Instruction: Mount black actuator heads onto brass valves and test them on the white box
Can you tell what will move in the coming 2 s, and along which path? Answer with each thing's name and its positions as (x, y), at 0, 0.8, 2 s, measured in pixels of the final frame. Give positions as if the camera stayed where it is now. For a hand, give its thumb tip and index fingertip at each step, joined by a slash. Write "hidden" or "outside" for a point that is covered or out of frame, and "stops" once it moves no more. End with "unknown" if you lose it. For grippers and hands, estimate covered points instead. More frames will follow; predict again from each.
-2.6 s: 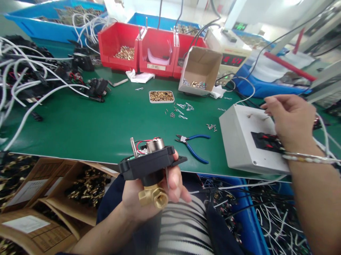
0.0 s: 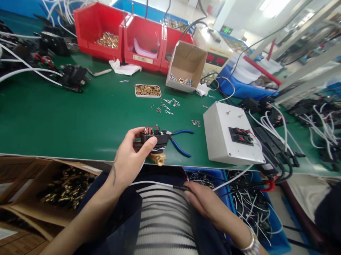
black actuator assembled with brass valve: (155, 142) (146, 137) (146, 137)
white test cable with black connector: (237, 176) (247, 171) (257, 172)
left hand: (157, 135)/(149, 130) (188, 189)/(189, 187) (189, 192)/(191, 190)
right hand: (185, 191)/(180, 190) (202, 192)/(193, 178) (209, 197)/(196, 187)

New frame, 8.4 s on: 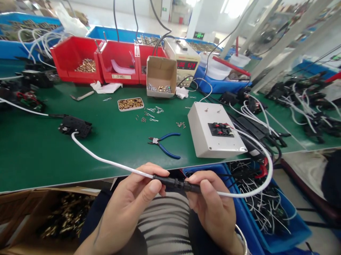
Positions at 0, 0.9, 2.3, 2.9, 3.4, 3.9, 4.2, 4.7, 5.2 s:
black actuator head with white cable: (76, 127) (78, 128) (78, 131) (89, 135) (154, 152) (160, 186) (158, 191) (159, 190) (156, 191)
white test cable with black connector: (267, 182) (269, 183) (235, 178) (217, 162) stops
left hand: (160, 179)/(167, 175) (158, 179)/(166, 177) (168, 192)/(172, 192) (88, 135)/(76, 129) (160, 178)/(163, 166) (141, 192)/(146, 163) (133, 173)/(141, 177) (139, 187)/(146, 195) (144, 192)/(140, 189)
right hand: (203, 179)/(188, 182) (199, 183)/(190, 181) (207, 103)/(204, 109) (218, 97)/(214, 100) (173, 148)/(145, 143) (199, 192)/(154, 152) (191, 195)/(147, 158) (178, 196)/(145, 160) (175, 208)/(143, 161)

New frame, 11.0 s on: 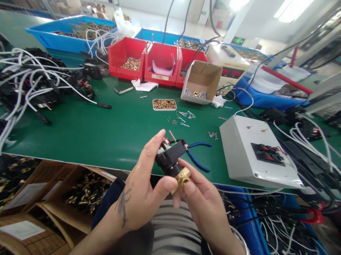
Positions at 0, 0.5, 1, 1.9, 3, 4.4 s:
black actuator head with white cable: (171, 154) (185, 156) (197, 171) (202, 177) (210, 171) (207, 169)
brass valve with black collar: (181, 176) (194, 189) (211, 205) (212, 207) (216, 205) (210, 202)
left hand: (177, 177)/(165, 133) (186, 193)/(176, 147) (207, 204)/(201, 162) (205, 201)/(194, 170) (214, 209)/(199, 157) (200, 201)/(194, 156)
right hand: (185, 180)/(175, 159) (234, 169)/(202, 145) (237, 151)/(203, 156) (278, 180)/(213, 160) (293, 152)/(230, 154) (276, 170)/(228, 161)

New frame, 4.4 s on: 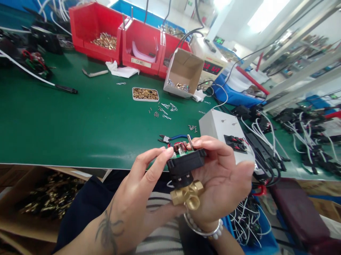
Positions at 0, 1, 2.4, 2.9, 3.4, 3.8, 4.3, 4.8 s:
black actuator head with white cable: (185, 160) (173, 157) (189, 175) (177, 165) (171, 160) (167, 163) (161, 171) (57, 141)
brass valve with black collar: (187, 193) (183, 188) (202, 212) (192, 200) (188, 192) (184, 190) (176, 186) (176, 214)
left hand: (178, 191)/(173, 148) (178, 190)/(166, 151) (191, 200)/(182, 160) (181, 193)/(168, 158) (182, 191)/(171, 146) (182, 188)/(167, 147) (162, 201)/(141, 153) (124, 158)/(128, 139)
right hand: (245, 157)/(205, 150) (234, 149)/(201, 127) (259, 182)/(200, 154) (215, 164)/(188, 142) (202, 138)/(178, 139) (192, 141)/(171, 144) (173, 200)/(166, 176) (181, 215)/(161, 184)

